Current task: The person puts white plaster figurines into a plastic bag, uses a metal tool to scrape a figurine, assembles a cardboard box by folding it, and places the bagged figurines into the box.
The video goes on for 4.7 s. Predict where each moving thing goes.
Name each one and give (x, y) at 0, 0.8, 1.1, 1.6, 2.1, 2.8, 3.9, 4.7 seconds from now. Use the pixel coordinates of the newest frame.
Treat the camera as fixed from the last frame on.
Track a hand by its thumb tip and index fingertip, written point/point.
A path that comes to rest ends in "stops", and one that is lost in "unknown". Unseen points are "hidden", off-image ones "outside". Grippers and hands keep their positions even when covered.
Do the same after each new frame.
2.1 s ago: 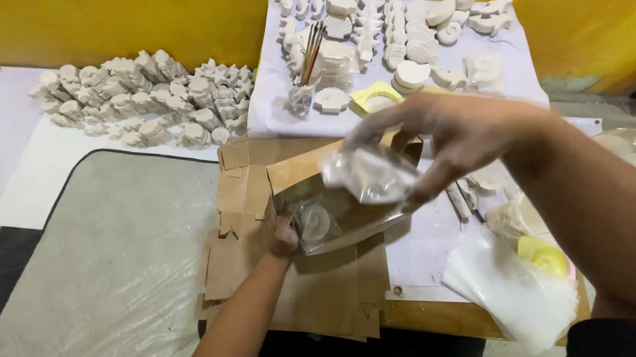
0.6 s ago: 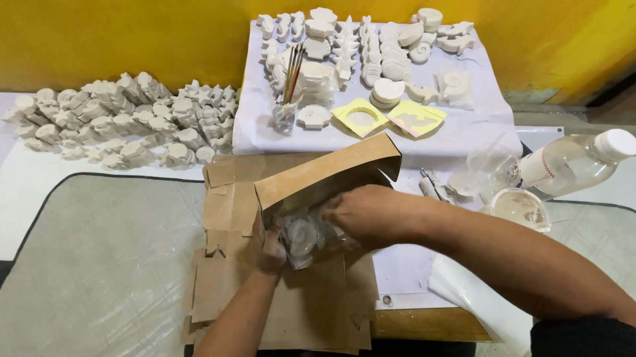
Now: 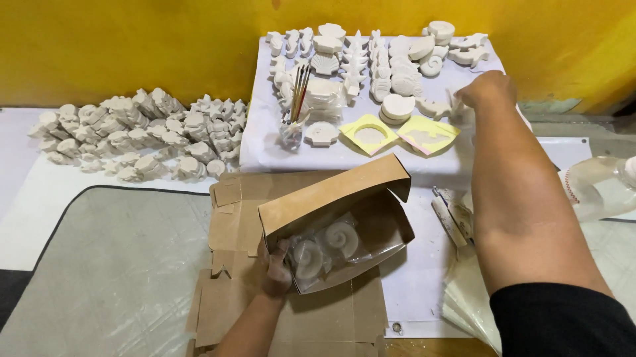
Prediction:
bagged white spiral shell figurine: (459, 105) (466, 98) (482, 51) (352, 248) (367, 227) (360, 233) hidden (363, 233)
left hand: (285, 245)/(290, 228) (284, 241)/(285, 220) (284, 243)/(292, 227) (292, 233)/(279, 214) (287, 227)/(270, 207) (292, 238)/(266, 219) (295, 245)/(280, 220) (284, 242)/(283, 224)
right hand: (458, 96)/(484, 95) (471, 87)/(495, 84) (477, 45)/(505, 49) (357, 271)/(372, 247) (369, 233)/(377, 222) (366, 230)/(371, 228) (311, 269)/(324, 249) (475, 84)/(492, 77)

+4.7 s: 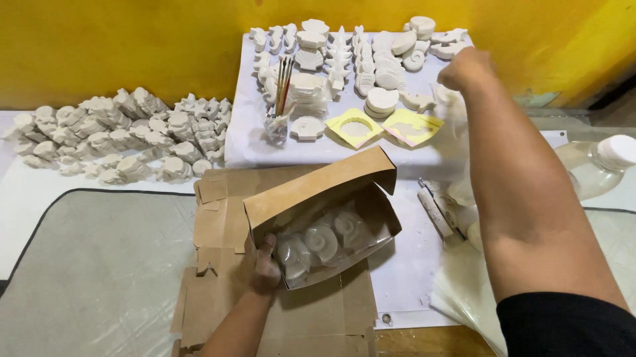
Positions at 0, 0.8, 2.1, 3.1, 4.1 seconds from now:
bagged white spiral shell figurine: (446, 96) (440, 105) (438, 56) (368, 218) (367, 218)
left hand: (269, 242)/(268, 224) (270, 244)/(273, 226) (267, 248)/(270, 224) (271, 248)/(265, 223) (277, 234)/(260, 213)
right hand: (449, 80)/(464, 73) (434, 102)/(456, 96) (448, 49)/(429, 46) (372, 224)/(375, 227) (363, 223)/(359, 220)

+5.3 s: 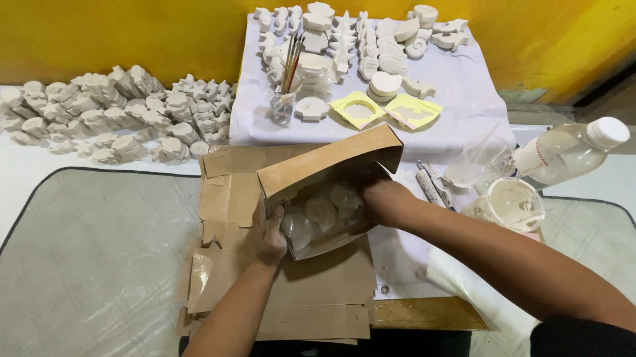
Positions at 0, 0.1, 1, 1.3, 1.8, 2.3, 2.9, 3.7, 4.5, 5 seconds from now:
brown cardboard box: (329, 192) (330, 193) (326, 189) (327, 186) (326, 188) (322, 191) (321, 188) (322, 181) stops
thin red paintbrush: hidden hidden hidden hidden hidden hidden hidden hidden (289, 58) (312, 119)
left hand: (287, 206)/(271, 187) (288, 206)/(269, 188) (292, 210)/(268, 187) (267, 214)/(272, 182) (273, 212)/(271, 181) (273, 213)/(272, 182) (270, 208)/(272, 180) (269, 205)/(273, 180) (271, 206)/(275, 183) (273, 202)/(259, 176)
right hand: (369, 203)/(370, 199) (370, 196)/(369, 192) (373, 201)/(374, 201) (343, 192)/(336, 186) (307, 66)/(293, 59) (284, 75)/(286, 79) (269, 70)/(278, 76) outside (297, 34)/(308, 37) unknown

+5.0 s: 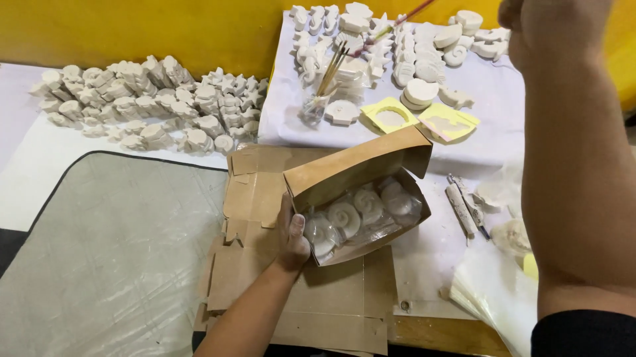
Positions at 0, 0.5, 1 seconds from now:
thin red paintbrush: (352, 131) (371, 199) (362, 202)

